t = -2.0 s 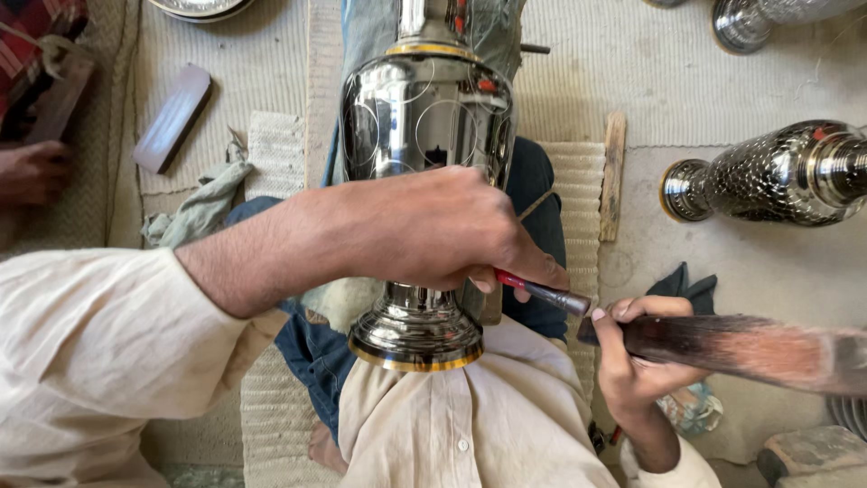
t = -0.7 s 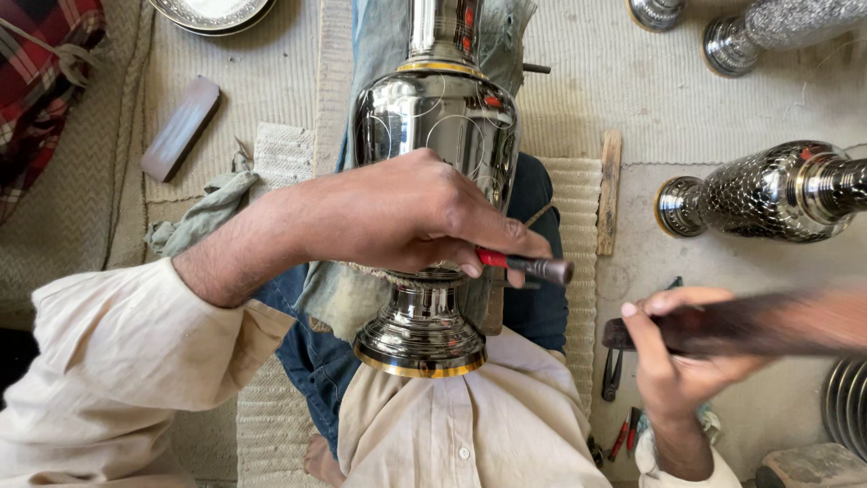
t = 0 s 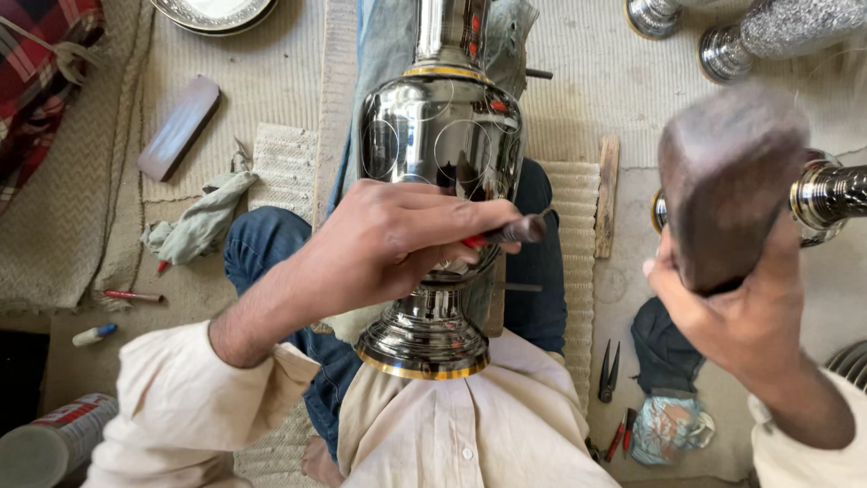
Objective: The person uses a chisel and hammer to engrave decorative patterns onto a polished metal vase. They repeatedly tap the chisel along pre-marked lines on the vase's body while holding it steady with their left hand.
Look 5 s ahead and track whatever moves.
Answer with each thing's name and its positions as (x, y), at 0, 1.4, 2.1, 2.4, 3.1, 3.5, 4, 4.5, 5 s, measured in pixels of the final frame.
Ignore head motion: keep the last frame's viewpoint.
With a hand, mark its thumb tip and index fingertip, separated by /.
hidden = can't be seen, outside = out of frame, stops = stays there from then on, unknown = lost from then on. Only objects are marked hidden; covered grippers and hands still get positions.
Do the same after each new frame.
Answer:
metal chisel with red band: (496, 236) hidden (470, 201) (500, 206) (534, 207) (557, 226) (553, 276) (548, 296) (518, 112)
dark wooden mallet stick: (729, 190) (364, 192) (609, 165) (692, 164) (763, 169) (749, 232) (632, 315) (667, 341) (643, 261)
left hand: (468, 256)/(515, 213) (406, 262)/(354, 233) (481, 230)/(458, 156) (490, 234)/(506, 177) (489, 231)/(553, 166) (511, 250)/(586, 187) (531, 286)/(591, 261) (510, 307)/(582, 296) (498, 163)/(535, 58)
right hand: (652, 265)/(723, 188) (633, 187)/(432, 127) (605, 279)/(615, 151) (645, 273)/(695, 191) (677, 268)/(716, 187) (644, 293)/(706, 239) (582, 337)/(642, 306) (569, 341)/(620, 327) (598, 289)/(661, 242)

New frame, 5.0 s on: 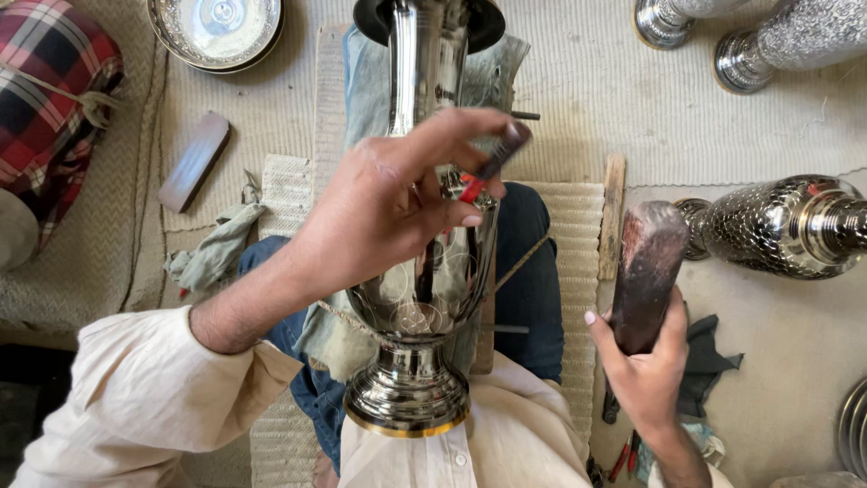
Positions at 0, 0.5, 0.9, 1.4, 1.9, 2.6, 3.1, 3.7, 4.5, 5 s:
metal chisel with red band: (488, 169) (507, 212) (437, 167) (388, 189) (498, 196) (492, 197) (401, 194) (381, 196) (410, 193) (459, 182)
dark wooden mallet stick: (642, 291) (762, 284) (704, 82) (532, 22) (645, 191) (610, 194) (499, 44) (464, 95) (557, 9) (577, 134)
left hand: (472, 216)/(501, 120) (470, 238)/(549, 169) (425, 205)/(428, 122) (420, 204)/(362, 150) (463, 226)/(530, 145) (459, 226)/(513, 150) (413, 223)/(387, 150) (414, 225)/(357, 176) (430, 211)/(393, 149) (455, 212)/(456, 125)
right hand: (595, 317)/(661, 273) (665, 295)/(781, 260) (701, 195)/(689, 105) (690, 126)/(558, 42) (651, 263)/(685, 156) (639, 248)/(661, 159) (634, 142)/(518, 17) (677, 130)/(511, 28) (678, 130)/(569, 13) (682, 187)/(616, 81)

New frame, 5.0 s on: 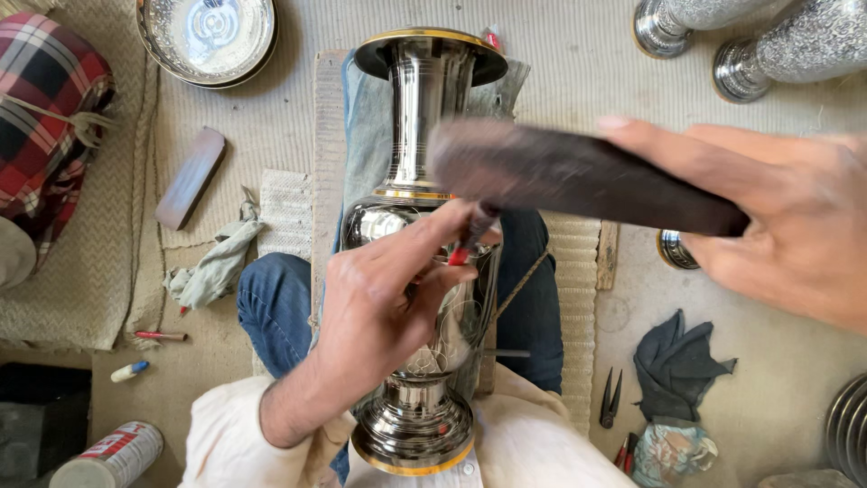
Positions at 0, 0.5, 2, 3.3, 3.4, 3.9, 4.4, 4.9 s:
metal chisel with red band: (469, 240) (528, 280) (520, 248) (388, 244) (389, 248) (423, 238) (441, 236) (522, 235)
dark wooden mallet stick: (585, 174) (681, 275) (645, 237) (518, 95) (533, 80) (556, 156) (609, 164) (724, 167)
left hand: (464, 265)/(467, 188) (486, 297)/(570, 250) (491, 267)/(548, 214) (430, 258)/(363, 231) (428, 265)/(363, 239) (442, 259)/(408, 220) (452, 252)/(438, 197) (486, 265)/(541, 207)
right hand: (690, 228)/(627, 127) (625, 318)/(673, 278) (636, 276)/(680, 221) (677, 112)/(580, 42) (684, 116)/(586, 40) (679, 135)/(581, 47) (716, 178)/(636, 69) (656, 274)/(676, 184)

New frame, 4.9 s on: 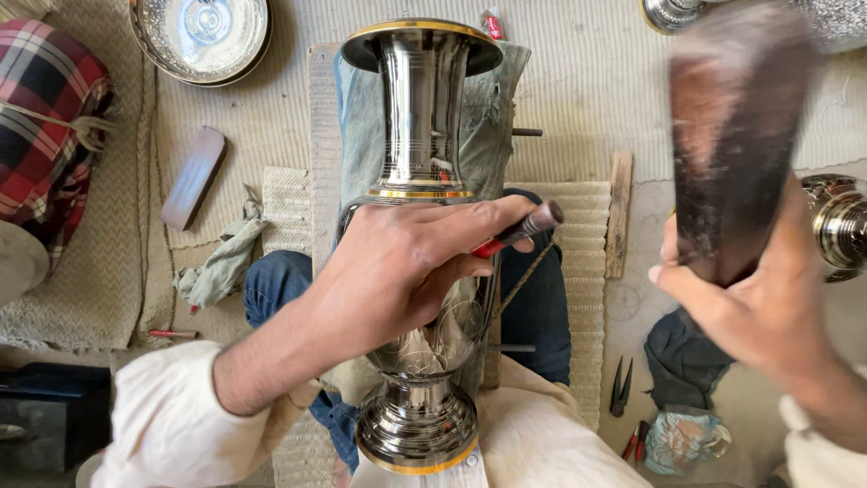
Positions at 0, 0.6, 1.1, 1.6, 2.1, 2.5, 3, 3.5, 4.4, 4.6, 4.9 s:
metal chisel with red band: (509, 236) (529, 275) (425, 241) (449, 235) (500, 240) (536, 272) (539, 316) (549, 312) (521, 270) (518, 288) (508, 281)
dark wooden mallet stick: (729, 156) (752, 264) (592, 183) (587, 174) (684, 162) (711, 266) (634, 333) (719, 341) (632, 297) (746, 327) (739, 281)
left hand: (475, 267)/(527, 206) (480, 295)/(555, 245) (445, 263)/(408, 212) (458, 259)/(441, 199) (472, 273)/(505, 207) (499, 299)/(573, 243) (505, 339)/(588, 313) (511, 320)/(603, 315) (488, 288)/(565, 243) (470, 301)/(561, 272) (466, 289)/(546, 260)
right hand: (658, 269)/(677, 175) (631, 298)/(668, 260) (672, 230)/(683, 158) (674, 204)/(642, 96) (676, 266)/(682, 159) (630, 328)/(668, 274) (605, 352)/(669, 328) (613, 345)/(711, 335) (602, 330)/(655, 288) (638, 319)/(751, 299) (627, 307)/(697, 272)

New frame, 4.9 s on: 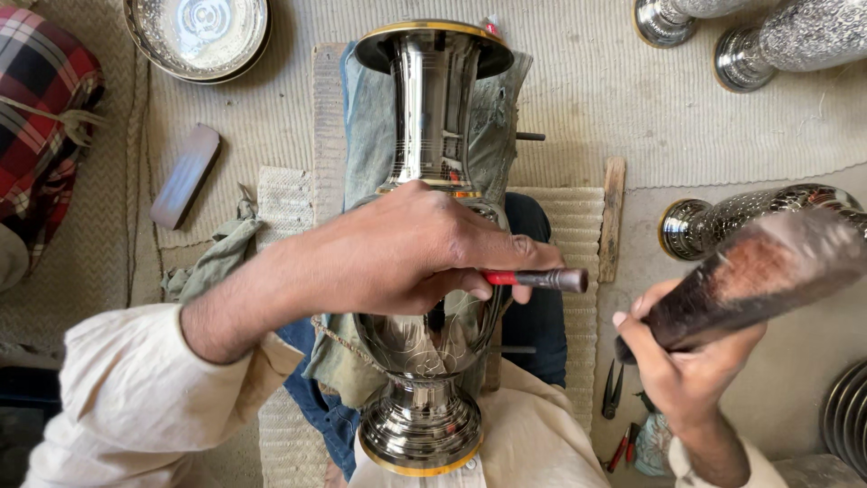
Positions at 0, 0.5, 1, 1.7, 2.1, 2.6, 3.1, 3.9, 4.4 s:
metal chisel with red band: (526, 278) (499, 237) (467, 231) (374, 262) (370, 271) (388, 258) (498, 241) (488, 247) (421, 275)
dark wooden mallet stick: (738, 282) (797, 241) (628, 168) (482, 166) (382, 161) (687, 148) (711, 228) (663, 178) (764, 100)
left hand: (482, 286)/(565, 256) (475, 266)/(517, 198) (446, 252)/(480, 186) (410, 276)/(354, 249) (413, 278)/(347, 268) (423, 269)/(382, 237) (482, 274)/(510, 196) (463, 274)/(496, 204) (439, 279)/(417, 239)
right hand: (628, 308)/(699, 273) (724, 256)/(756, 254) (652, 237)/(667, 130) (696, 128)/(517, 80) (674, 153)/(474, 90) (697, 255)/(672, 73) (640, 313)/(672, 261) (667, 273)/(653, 193) (720, 200)/(707, 158)

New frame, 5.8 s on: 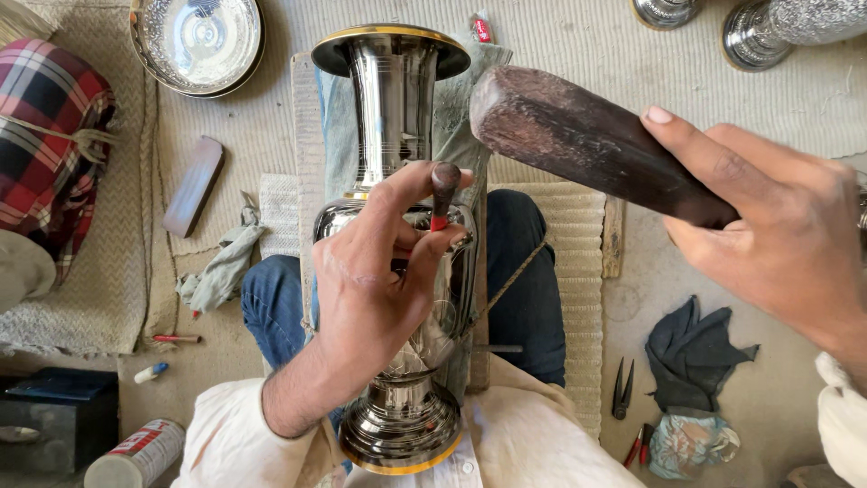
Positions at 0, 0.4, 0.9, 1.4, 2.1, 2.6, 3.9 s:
metal chisel with red band: (440, 210) (446, 215) (510, 210) (532, 237) (536, 305) (243, 134) (249, 143)
dark wooden mallet stick: (603, 146) (592, 171) (724, 177) (656, 241) (663, 337) (555, 290) (517, 275)
left hand: (450, 230)/(434, 177) (451, 231)/(439, 173) (475, 240)/(526, 169) (496, 243)/(569, 201) (511, 319)/(590, 317) (274, 137)/(209, 89) (278, 158)/(222, 106)
right hand: (674, 197)/(661, 109) (678, 218)/(649, 134) (641, 260)/(688, 196) (609, 307)/(644, 241) (580, 340)/(652, 322) (510, 356)/(533, 266) (505, 331)/(496, 256)

